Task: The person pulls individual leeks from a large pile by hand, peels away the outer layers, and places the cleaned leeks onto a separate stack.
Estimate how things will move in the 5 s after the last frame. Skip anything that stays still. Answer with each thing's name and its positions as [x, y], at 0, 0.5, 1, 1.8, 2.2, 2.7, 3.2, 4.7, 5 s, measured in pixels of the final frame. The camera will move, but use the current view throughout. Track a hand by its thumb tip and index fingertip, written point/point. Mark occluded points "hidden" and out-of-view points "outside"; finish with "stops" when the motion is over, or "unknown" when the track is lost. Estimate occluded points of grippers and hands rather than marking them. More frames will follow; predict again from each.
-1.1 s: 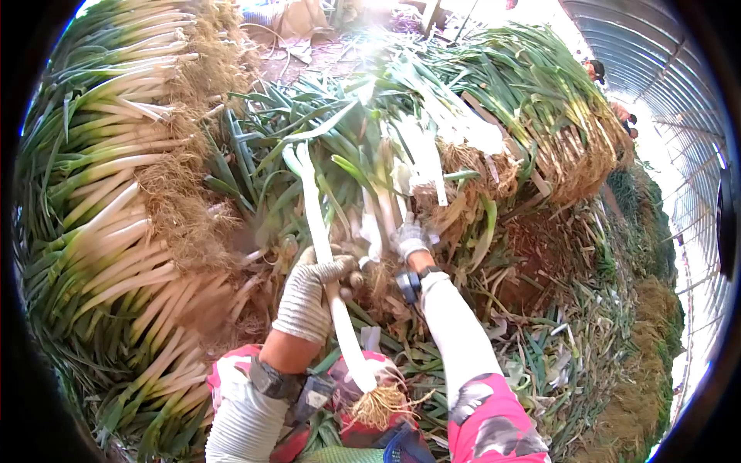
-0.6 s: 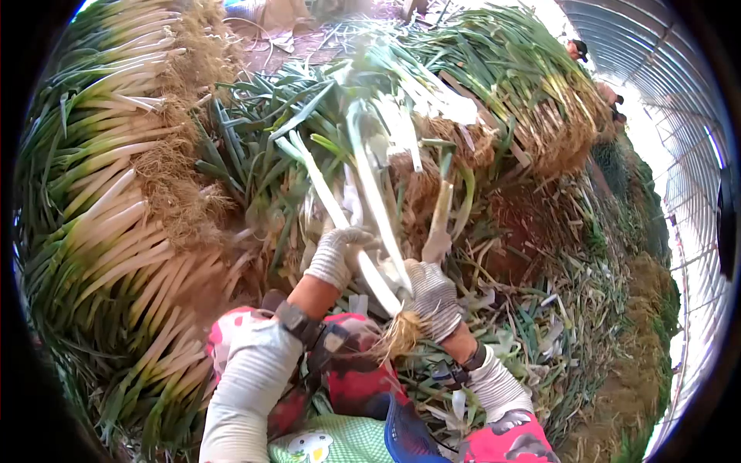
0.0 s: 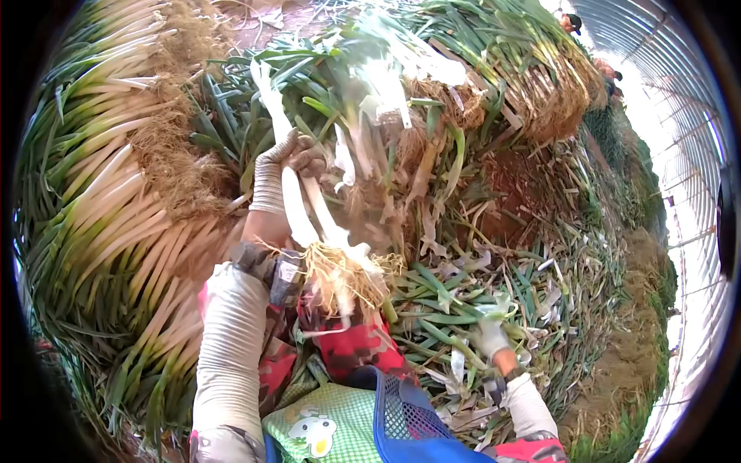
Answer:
white leek with green top: [288, 185] [277, 173] [308, 179] [295, 156] [337, 183] [319, 187] [330, 180] hidden hidden
slender white leek: [310, 185] [296, 173] [314, 179] [305, 156] [348, 180] [330, 187] [344, 176] hidden hidden
leek with yellow-green neck: hidden hidden [359, 136] [358, 134] [368, 177] [338, 181] [354, 172] hidden hidden
left hand: [293, 128]/[297, 146] [270, 116]/[276, 130] [310, 137]/[313, 150] [316, 158]/[321, 158] [361, 190]/[361, 190] [320, 159]/[328, 156] [339, 153]/[340, 144] [126, 302]/[125, 297] [234, 166]/[243, 148]
right hand: [468, 332]/[475, 308] [415, 297]/[404, 279] [380, 283]/[365, 264] [361, 170]/[368, 160] [390, 268]/[399, 253] [444, 325]/[449, 320] [372, 274]/[360, 255] [356, 170]/[356, 153] [328, 142]/[337, 128]

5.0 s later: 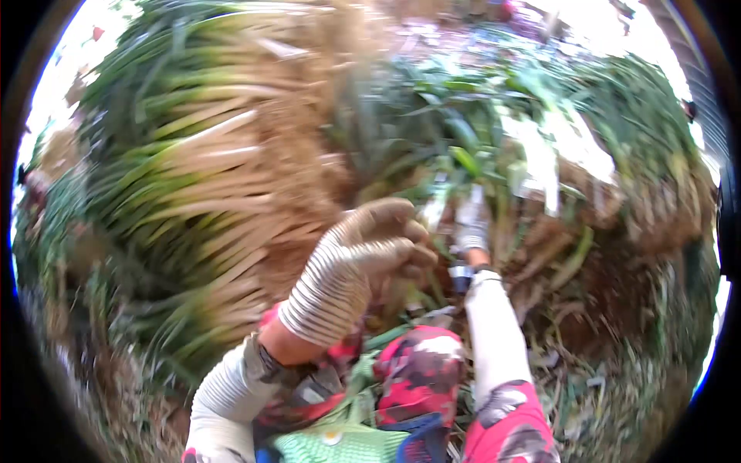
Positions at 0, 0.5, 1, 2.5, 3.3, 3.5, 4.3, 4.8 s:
thick leek with broad leaves: [475, 191] [505, 262] [515, 299] [520, 295] [441, 225] [446, 208] [458, 263] [441, 285]
leek with loose outer skin: hidden hidden hidden hidden [508, 233] [500, 218] [503, 274] [480, 286]
left hand: [402, 240]/[413, 212] [481, 253]/[480, 253] [533, 275]/[530, 266] [518, 255]/[519, 241] [472, 225]/[457, 196] [478, 235]/[459, 197] [478, 267]/[466, 232] [466, 269]/[463, 260]
right hand: [466, 197]/[479, 184] [499, 340]/[511, 314] [531, 359]/[518, 335] [526, 377]/[509, 380] [503, 270]/[512, 265] [494, 248]/[503, 242] [516, 292]/[517, 291] [514, 318]/[526, 298]

